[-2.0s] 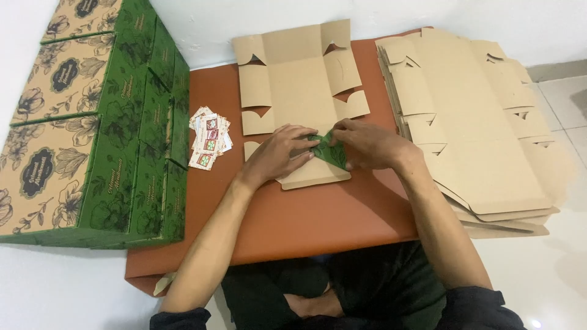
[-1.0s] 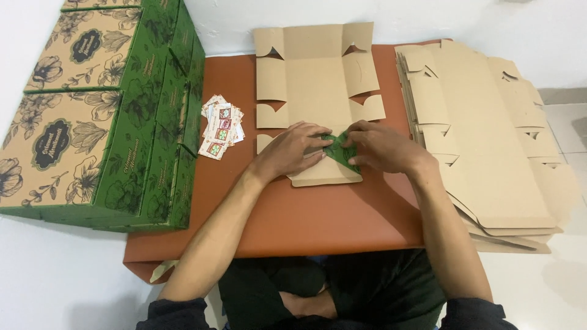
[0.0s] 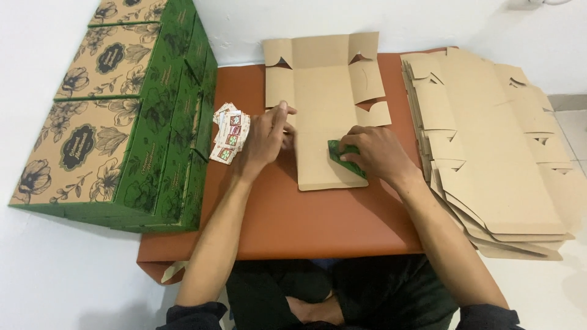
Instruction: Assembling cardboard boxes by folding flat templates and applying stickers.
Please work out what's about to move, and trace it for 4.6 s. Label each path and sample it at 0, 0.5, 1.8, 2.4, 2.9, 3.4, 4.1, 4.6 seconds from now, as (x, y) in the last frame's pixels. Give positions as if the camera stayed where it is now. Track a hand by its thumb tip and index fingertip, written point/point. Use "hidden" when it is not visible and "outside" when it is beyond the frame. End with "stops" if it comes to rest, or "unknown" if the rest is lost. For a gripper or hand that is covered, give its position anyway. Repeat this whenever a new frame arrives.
left hand: (284, 105)/(297, 116) (305, 157)/(312, 134) (298, 156)/(295, 146) (297, 180)/(294, 148) (298, 183)/(293, 149) (309, 173)/(313, 126) (309, 188)/(308, 171) (307, 181)/(305, 169)
right hand: (346, 159)/(343, 147) (341, 150)/(328, 137) (321, 169)/(305, 168) (327, 165)/(316, 160) (328, 169)/(315, 158) (343, 154)/(323, 136) (351, 171)/(348, 158) (327, 178)/(333, 168)

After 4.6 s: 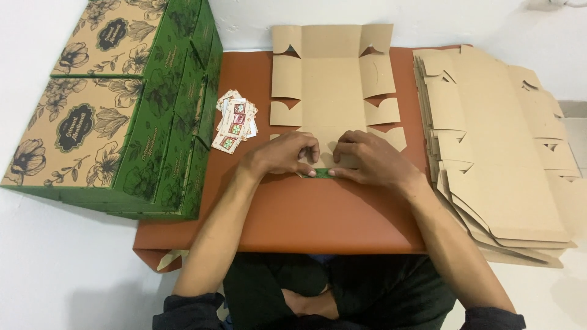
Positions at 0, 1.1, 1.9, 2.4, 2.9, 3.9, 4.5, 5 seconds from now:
left hand: (311, 175)/(311, 163) (312, 178)/(311, 158) (312, 178)/(311, 159) (312, 178)/(312, 159) (328, 144)/(322, 143) (330, 163)/(331, 129) (339, 145)/(341, 126) (340, 146)/(341, 127)
right hand: (332, 173)/(340, 163) (332, 177)/(340, 165) (357, 177)/(338, 159) (364, 180)/(343, 154) (363, 153)/(358, 138) (366, 132)/(369, 89) (365, 130)/(354, 121) (367, 119)/(363, 111)

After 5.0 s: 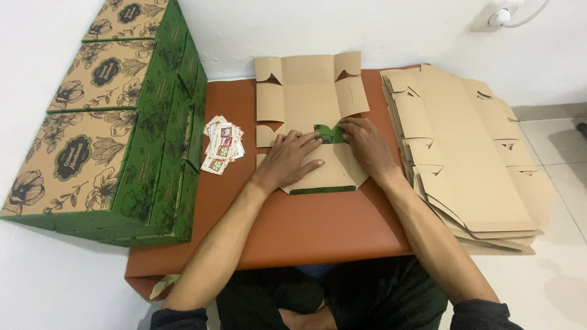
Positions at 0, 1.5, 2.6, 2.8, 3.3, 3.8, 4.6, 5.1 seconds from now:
left hand: (322, 161)/(322, 143) (321, 164)/(319, 144) (279, 137)/(287, 120) (288, 144)/(305, 132) (289, 147)/(304, 137) (282, 136)/(287, 134) (285, 139)/(286, 126) (287, 140)/(289, 134)
right hand: (345, 133)/(341, 126) (346, 138)/(343, 138) (338, 143)/(334, 135) (338, 141)/(335, 135) (329, 143)/(327, 138) (314, 147)/(310, 142) (312, 151)/(308, 142) (313, 152)/(310, 142)

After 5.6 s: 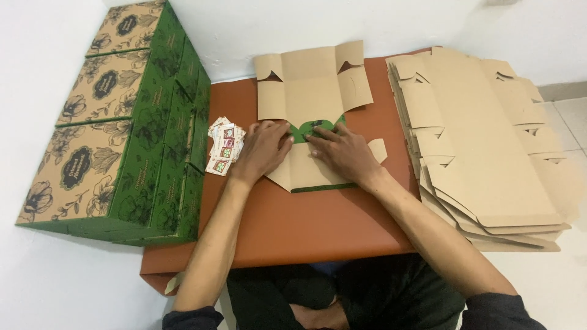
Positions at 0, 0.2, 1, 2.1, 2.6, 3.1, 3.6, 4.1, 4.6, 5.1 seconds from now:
kraft and green floral cardboard box template: (316, 121) (313, 122) (316, 124) (308, 118) (307, 112) (317, 114) (321, 121) (315, 128) stops
left hand: (291, 139)/(290, 136) (302, 142)/(291, 119) (292, 139)/(300, 124) (288, 142)/(289, 137) (283, 120)/(230, 82) (278, 115)/(252, 98) (286, 125)/(250, 94) (291, 135)/(257, 101) (292, 144)/(287, 124) (314, 158)/(308, 130)
right hand: (313, 150)/(308, 138) (317, 150)/(309, 133) (361, 135)/(351, 135) (363, 125)/(345, 125) (360, 109)/(365, 103) (375, 104)/(382, 98) (383, 104)/(397, 90) (339, 120)/(350, 100) (332, 138)/(326, 134) (318, 154)/(324, 131)

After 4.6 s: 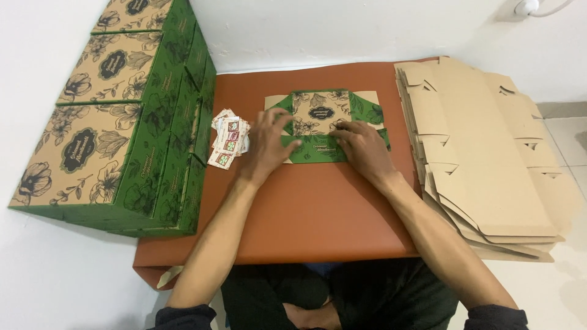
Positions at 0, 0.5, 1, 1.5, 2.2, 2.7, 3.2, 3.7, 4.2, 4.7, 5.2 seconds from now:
left hand: (298, 141)/(294, 120) (320, 156)/(316, 127) (321, 163)/(314, 123) (315, 165)/(309, 118) (316, 163)/(307, 122) (315, 165)/(306, 121) (306, 142)/(294, 112) (306, 138)/(281, 104) (293, 127)/(280, 90) (282, 109)/(289, 119) (298, 142)/(302, 145)
right hand: (339, 138)/(332, 133) (324, 153)/(331, 130) (325, 158)/(331, 131) (335, 156)/(332, 131) (346, 153)/(335, 134) (346, 152)/(345, 128) (346, 146)/(341, 129) (353, 145)/(329, 136) (349, 131)/(351, 104) (370, 109)/(373, 89) (356, 128)/(360, 134)

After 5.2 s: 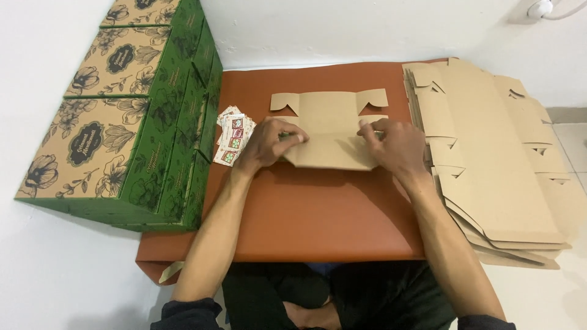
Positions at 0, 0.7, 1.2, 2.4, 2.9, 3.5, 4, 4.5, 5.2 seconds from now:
kraft and green floral cardboard box template: (329, 133) (330, 138) (331, 140) (329, 139) (329, 141) (330, 148) (327, 146) (337, 144) (339, 137)
left hand: (303, 139)/(306, 143) (313, 161)/(320, 135) (319, 160)/(324, 135) (317, 155)/(319, 125) (328, 153)/(320, 135) (321, 148)/(309, 133) (329, 179)/(311, 135) (312, 169)/(312, 146) (305, 125)/(304, 117)
right hand: (362, 126)/(366, 133) (340, 149)/(332, 137) (340, 149)/(334, 137) (342, 148)/(338, 135) (343, 147)/(341, 138) (335, 147)/(340, 146) (348, 141)/(341, 125) (362, 138)/(371, 133) (352, 143)/(361, 145)

